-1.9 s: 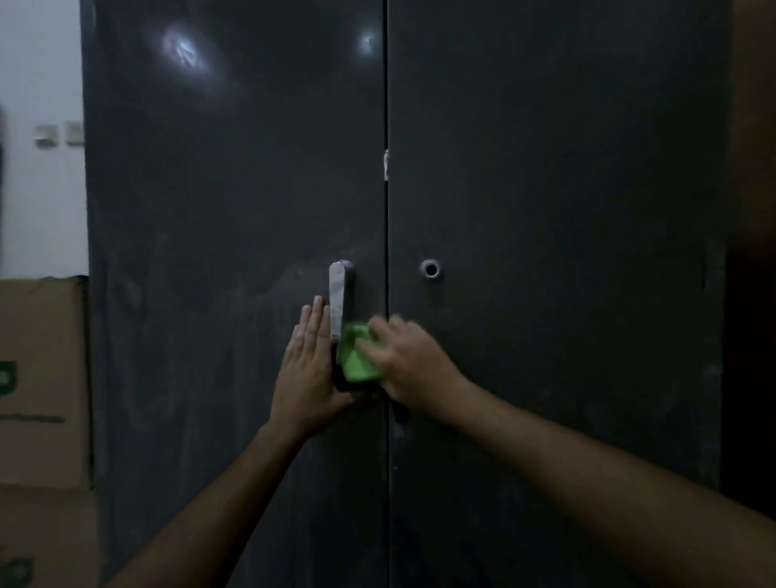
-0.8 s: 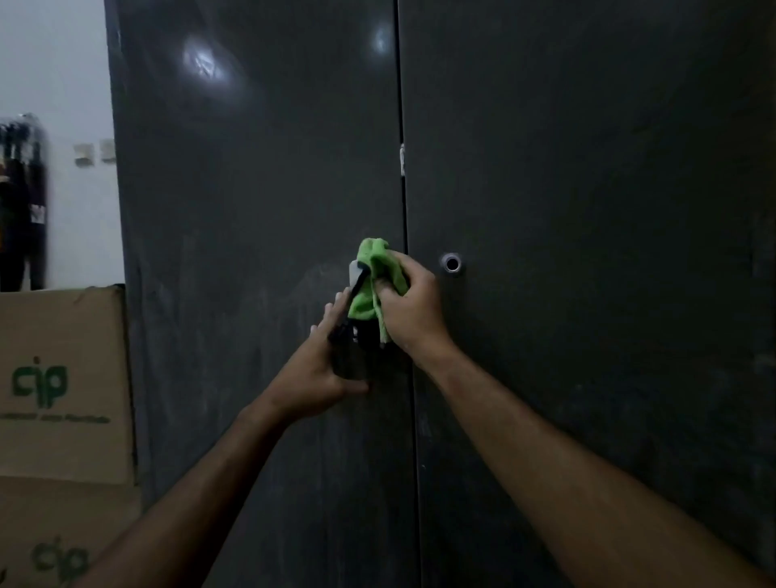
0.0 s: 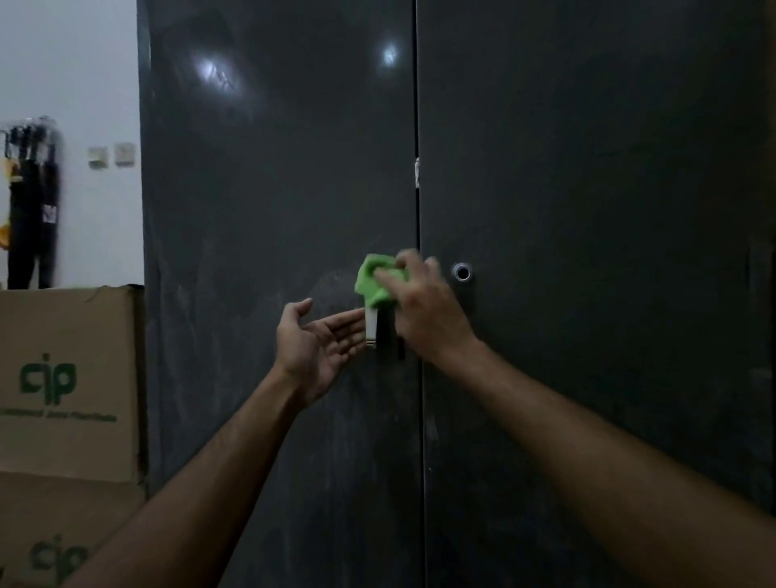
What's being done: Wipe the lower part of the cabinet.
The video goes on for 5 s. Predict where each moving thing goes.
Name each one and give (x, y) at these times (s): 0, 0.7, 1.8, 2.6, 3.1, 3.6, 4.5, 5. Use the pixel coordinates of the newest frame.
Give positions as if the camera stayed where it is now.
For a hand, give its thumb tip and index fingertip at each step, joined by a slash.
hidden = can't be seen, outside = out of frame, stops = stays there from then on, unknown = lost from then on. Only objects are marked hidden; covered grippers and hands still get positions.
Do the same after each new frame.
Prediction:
green and black cleaning cloth: (381, 284) (389, 309) (384, 364) (350, 346) (330, 360) (365, 316) (335, 293) (405, 268)
left hand: (310, 302)/(360, 316) (320, 299)/(371, 315) (366, 351)/(375, 344) (338, 333)/(347, 329) (320, 353)/(333, 342) (356, 308)/(372, 290) (329, 273)/(337, 272) (343, 280)/(361, 265)
right hand: (404, 297)/(380, 274) (400, 309)/(385, 290) (394, 323)/(391, 341) (408, 324)/(405, 316) (407, 314)/(402, 315) (403, 301)/(398, 300) (404, 277)/(400, 279) (406, 258)/(402, 241)

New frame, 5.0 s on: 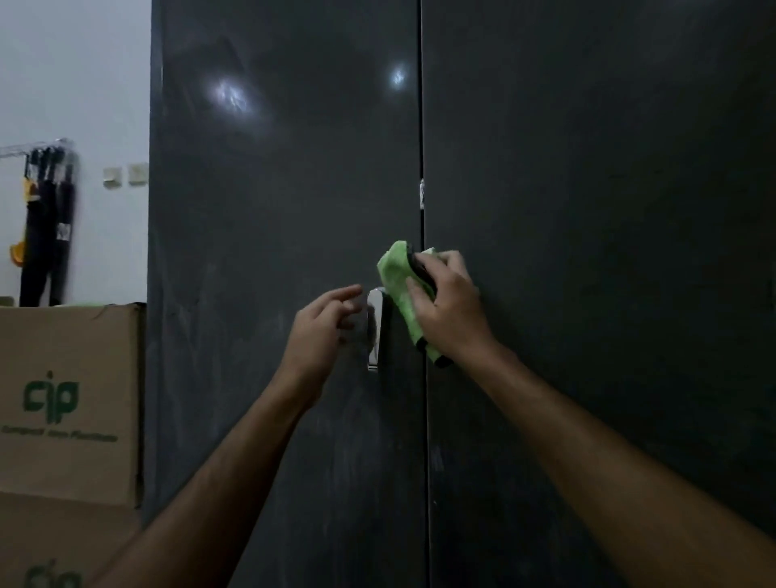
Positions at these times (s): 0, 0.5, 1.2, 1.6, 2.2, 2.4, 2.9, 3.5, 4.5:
green and black cleaning cloth: (410, 291) (407, 321) (396, 350) (373, 421) (344, 389) (307, 326) (310, 301) (281, 335) (202, 381)
left hand: (346, 304)/(364, 288) (363, 350)/(360, 332) (335, 390)/(328, 342) (324, 397)/(326, 347) (345, 395)/(327, 368) (298, 334)/(287, 300) (297, 309)/(297, 280) (274, 345)/(275, 309) (149, 373)/(150, 345)
right hand: (410, 281)/(406, 264) (412, 321)/(420, 316) (407, 354)/(410, 347) (380, 423)/(380, 420) (364, 393)/(356, 373) (402, 348)/(394, 343) (372, 322)/(387, 288) (277, 374)/(281, 335) (223, 388)/(211, 378)

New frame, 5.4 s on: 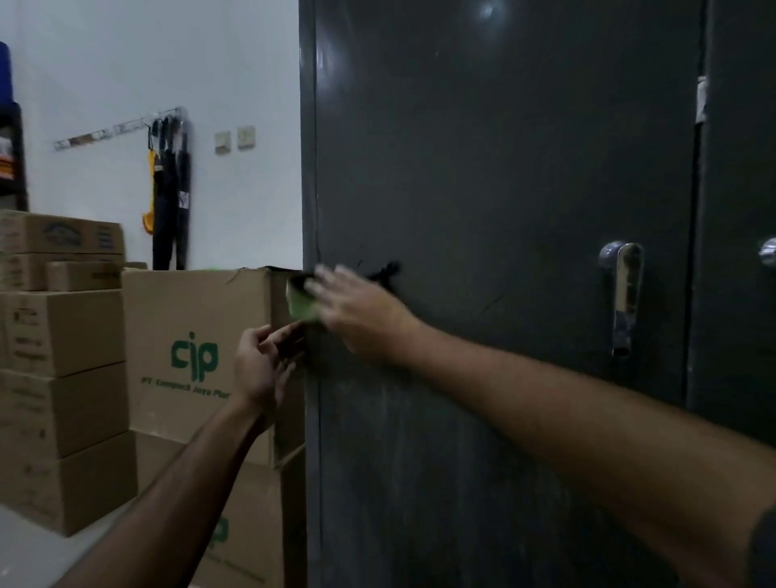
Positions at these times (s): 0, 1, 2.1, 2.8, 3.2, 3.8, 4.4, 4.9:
green and black cleaning cloth: (312, 296) (340, 269) (406, 311) (461, 368) (482, 454) (575, 394) (654, 395) (628, 468)
left hand: (267, 330)/(307, 326) (297, 326)/(311, 309) (325, 368)/(340, 347) (397, 432)/(391, 382) (444, 449)/(437, 392) (510, 453)/(505, 395) stops
right hand: (340, 310)/(314, 288) (362, 297)/(338, 270) (421, 355)/(401, 327) (475, 407)/(454, 381) (511, 485)/(482, 464) (596, 445)/(569, 405) (692, 450)/(661, 402) (674, 501)/(641, 479)

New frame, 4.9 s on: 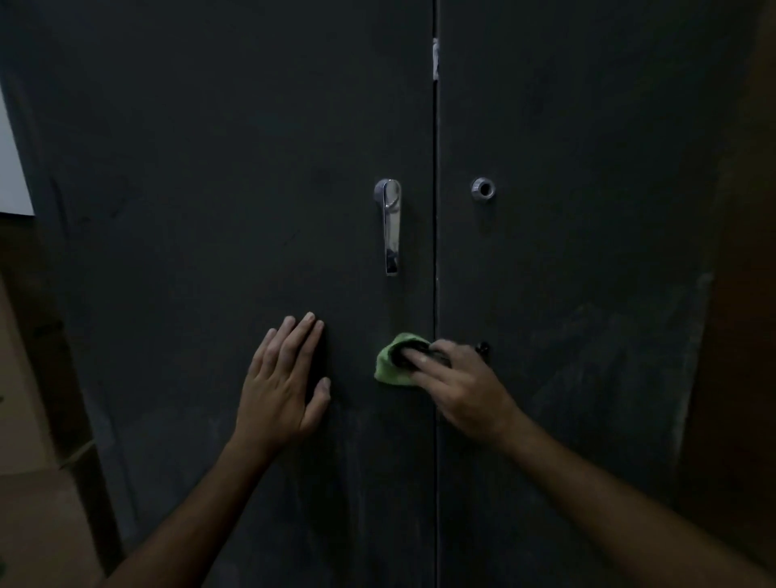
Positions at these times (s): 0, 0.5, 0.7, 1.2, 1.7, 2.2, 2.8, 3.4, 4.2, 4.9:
green and black cleaning cloth: (405, 360) (473, 307) (452, 344) (507, 355) (574, 291) (495, 279) (522, 311) (620, 319) (654, 337) (683, 296)
left hand: (325, 373)/(310, 321) (332, 373)/(312, 323) (399, 378)/(395, 329) (434, 361)/(428, 306) (437, 362)/(427, 306) (441, 362)/(419, 302) (475, 339)/(474, 286) (478, 329)/(474, 281) stops
right hand: (432, 374)/(413, 365) (497, 330)/(483, 318) (466, 375)/(458, 360) (533, 374)/(516, 366) (596, 323)/(583, 299) (519, 311)/(506, 292) (544, 328)/(524, 319) (639, 346)/(624, 324) (674, 368)/(657, 342) (685, 333)/(686, 309)

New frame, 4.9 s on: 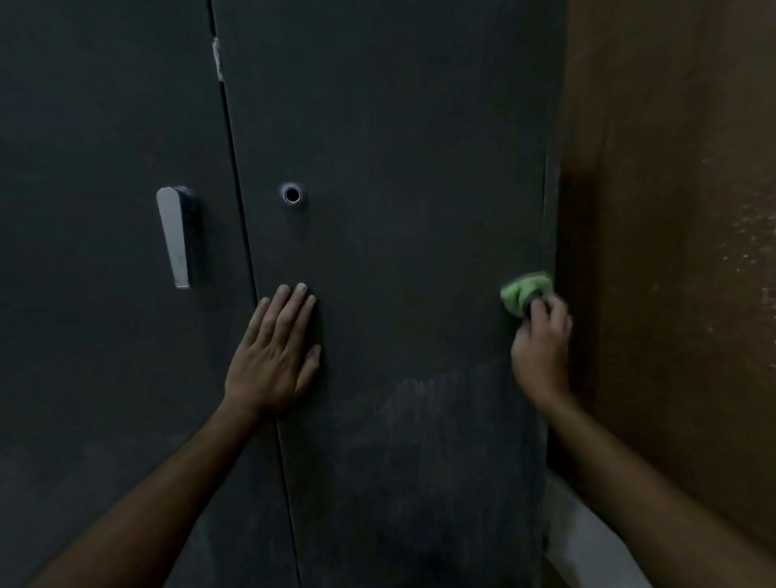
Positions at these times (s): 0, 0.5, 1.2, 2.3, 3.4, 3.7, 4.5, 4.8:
green and black cleaning cloth: (527, 295) (510, 372) (454, 396) (377, 382) (290, 400) (317, 391) (314, 440) (324, 432)
left hand: (315, 339)/(301, 291) (317, 340)/(303, 291) (317, 340)/(302, 291) (296, 392)/(295, 349) (244, 429)/(252, 372) (264, 434)/(270, 384) (279, 464)/(283, 416) (284, 474)/(292, 422)
right hand: (529, 331)/(532, 307) (516, 404)/(516, 376) (468, 432)/(462, 405) (396, 415)/(379, 394) (301, 422)/(281, 411) (329, 420)/(311, 403) (325, 468)/(312, 449) (335, 462)/(322, 442)

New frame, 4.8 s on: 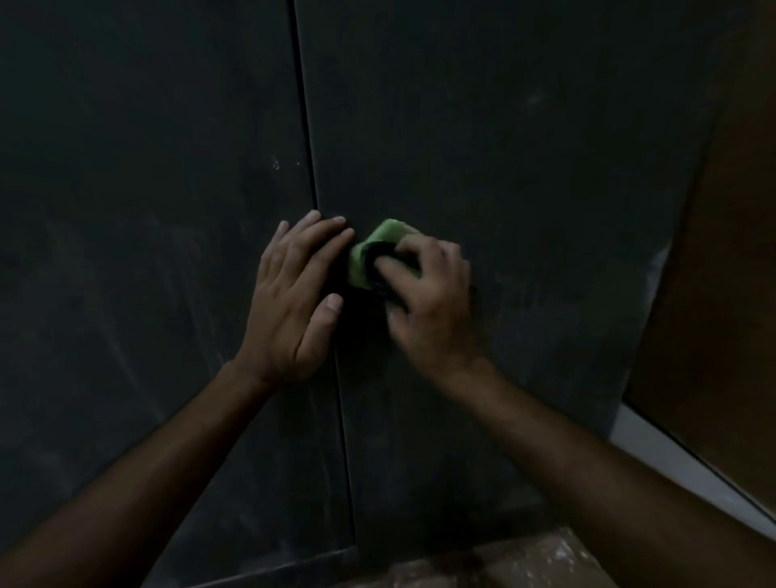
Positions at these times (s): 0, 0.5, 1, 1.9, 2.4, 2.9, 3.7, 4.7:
green and black cleaning cloth: (382, 255) (360, 380) (434, 339) (617, 267) (628, 221) (634, 316) (631, 340) (559, 359)
left hand: (336, 285)/(342, 227) (335, 329)/(344, 271) (356, 332)/(353, 270) (373, 336)/(368, 267) (377, 337)/(371, 266) (374, 341)/(370, 270) (380, 343)/(376, 271) (384, 345)/(380, 274)
right hand: (396, 295)/(380, 266) (377, 403)/(355, 392) (452, 363)/(438, 339) (588, 288)/(619, 277) (602, 251)/(622, 242) (621, 322)/(630, 325) (613, 338)/(617, 345) (541, 385)/(562, 362)

